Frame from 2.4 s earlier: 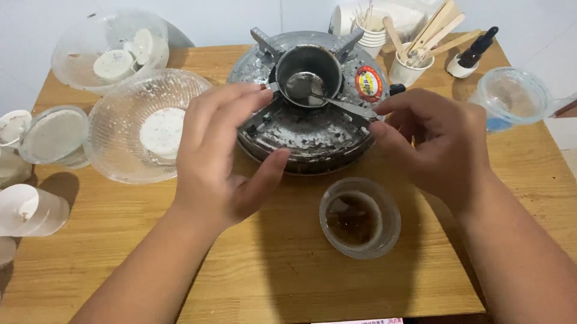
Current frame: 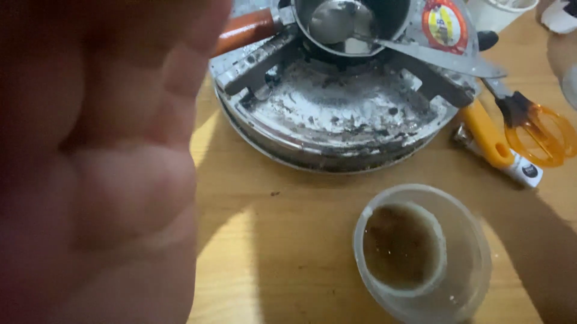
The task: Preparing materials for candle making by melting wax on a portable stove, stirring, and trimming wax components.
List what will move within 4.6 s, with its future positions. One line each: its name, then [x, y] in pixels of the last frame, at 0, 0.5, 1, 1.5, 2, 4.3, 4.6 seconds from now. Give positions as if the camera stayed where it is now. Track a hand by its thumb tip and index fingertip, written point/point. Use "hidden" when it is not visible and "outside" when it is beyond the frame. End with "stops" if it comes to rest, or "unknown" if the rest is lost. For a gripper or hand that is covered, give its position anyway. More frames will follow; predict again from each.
left hand: [210, 165]/[215, 106] [231, 152]/outside [276, 200]/outside [312, 132]/[284, 40] [303, 136]/[279, 43] unknown

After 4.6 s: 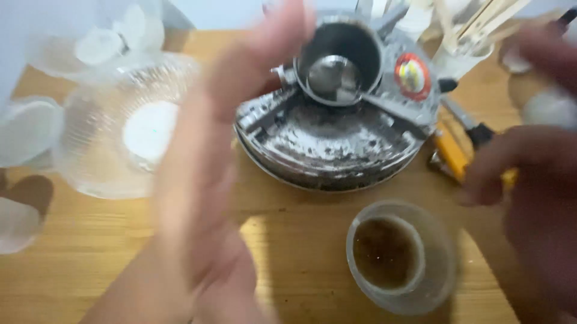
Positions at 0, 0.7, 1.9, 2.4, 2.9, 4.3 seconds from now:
small saucepan with wooden handle: [338, 63] [338, 63] [338, 63] [338, 63] [338, 63] [332, 42]
left hand: [354, 256]/outside [306, 153]/[286, 97] [268, 98]/[254, 49] [272, 104]/[256, 53] [276, 102]/[263, 55] [266, 93]/[269, 60]
right hand: outside/[526, 52] [404, 137]/[407, 100] [415, 111]/[410, 74] [396, 106]/[411, 82] [389, 113]/[401, 84] [399, 117]/[416, 101]

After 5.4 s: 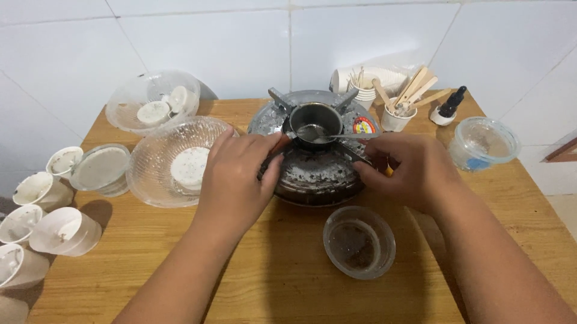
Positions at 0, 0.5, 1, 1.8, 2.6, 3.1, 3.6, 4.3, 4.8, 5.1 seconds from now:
small saucepan with wooden handle: [315, 126] [316, 126] [317, 128] [319, 118] [328, 117] [332, 122] [334, 123] [334, 123] [338, 125] [330, 113]
metal spoon: [341, 136] [341, 136] [341, 136] [350, 124] [371, 126] [380, 125] [384, 114] [380, 122] [382, 118] [369, 122]
left hand: [281, 157]/[281, 138] [280, 156]/[281, 139] [281, 158]/[281, 139] [280, 154]/[278, 129] [269, 149]/[281, 131] [268, 153]/[285, 135] [273, 153]/[286, 135] [272, 155]/[287, 135] [276, 154]/[289, 136] [274, 151]/[281, 128]
right hand: [362, 165]/[367, 160] [361, 164]/[367, 158] [368, 165]/[375, 163] [382, 128]/[379, 117] [392, 132]/[386, 133] [416, 130]/[399, 130] [419, 120]/[401, 115] [397, 132]/[381, 125] [410, 122]/[392, 117] [402, 130]/[383, 127]

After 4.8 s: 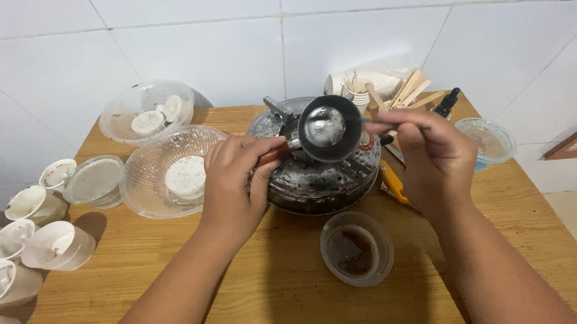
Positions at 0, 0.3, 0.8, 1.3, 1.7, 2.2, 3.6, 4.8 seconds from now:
small saucepan with wooden handle: [330, 129] [321, 117] [329, 128] [326, 123] [328, 127] [329, 127] [331, 126] [295, 113]
metal spoon: [365, 122] [351, 128] [360, 131] [359, 128] [366, 117] [366, 114] [360, 130] [270, 236]
left hand: [268, 160]/[281, 141] [266, 156]/[272, 133] [268, 160]/[281, 141] [264, 160]/[275, 136] [268, 159]/[278, 140] [267, 159]/[278, 140] [277, 163]/[283, 143] [262, 153]/[258, 130]
right hand: [401, 124]/[383, 120] [393, 133]/[374, 129] [405, 125]/[383, 132] [405, 130]/[381, 128] [406, 126]/[386, 122] [408, 125]/[387, 117] [388, 124]/[374, 116] [355, 166]/[383, 147]

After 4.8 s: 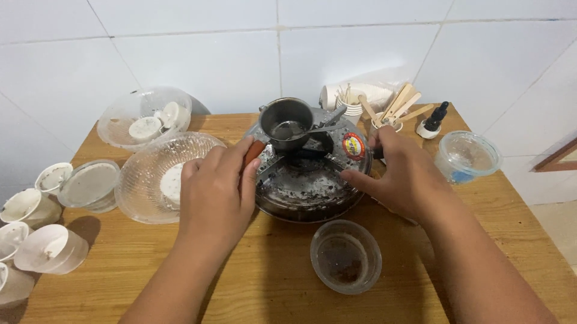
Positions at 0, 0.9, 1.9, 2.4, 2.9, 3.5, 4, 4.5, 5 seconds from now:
small saucepan with wooden handle: [287, 124] [229, 109] [235, 224] [247, 225] stops
clear plastic tub with brown residue: [346, 257] [346, 257] [346, 257] [346, 257] [346, 250] [356, 255] [359, 250] [366, 248] [250, 175]
left hand: [255, 162]/[252, 139] [198, 141]/[201, 130] [179, 273]/[189, 242] [200, 267]/[204, 237] [200, 270]/[192, 235] outside/[328, 244] [387, 305]/[354, 210] [404, 299]/[356, 187] [270, 195]/[241, 102]
right hand: [345, 176]/[373, 158] [353, 172]/[374, 164] [355, 167]/[378, 169] [358, 230]/[402, 240] [359, 233]/[385, 242] [371, 234]/[396, 243] [370, 226]/[397, 235] [372, 211]/[394, 226] [372, 153]/[353, 191]

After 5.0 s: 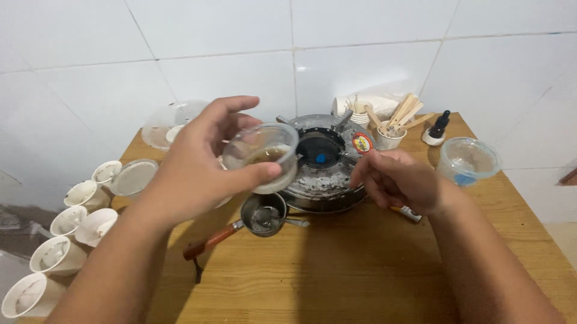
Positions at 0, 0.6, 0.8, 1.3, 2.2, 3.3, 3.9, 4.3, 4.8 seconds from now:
clear plastic tub with brown residue: [262, 158] [148, 218] [132, 215] [129, 235] [163, 206] [151, 214] stops
frosted white plastic cup: [96, 228] [96, 228] [96, 228] [96, 228] [96, 228] [96, 228] [107, 251] [117, 266] [117, 266]
ribbed clear bowl holding a wax disc: [203, 174] [203, 174] [203, 174] [203, 174] [217, 164] stops
left hand: [277, 172]/[258, 105] [162, 244]/[150, 175] [145, 239]/[139, 168] [143, 260]/[136, 194] [181, 219]/[150, 165] [104, 219]/[91, 185] [122, 260]/[109, 208] [172, 253]/[163, 218] [161, 228]/[158, 213]
right hand: [370, 151]/[355, 186] [357, 173]/[351, 199] [356, 173]/[350, 200] [349, 191]/[345, 212] [348, 194]/[343, 213] [350, 195]/[344, 214] [348, 194]/[345, 215] [347, 195]/[344, 215] [347, 208]/[351, 226]

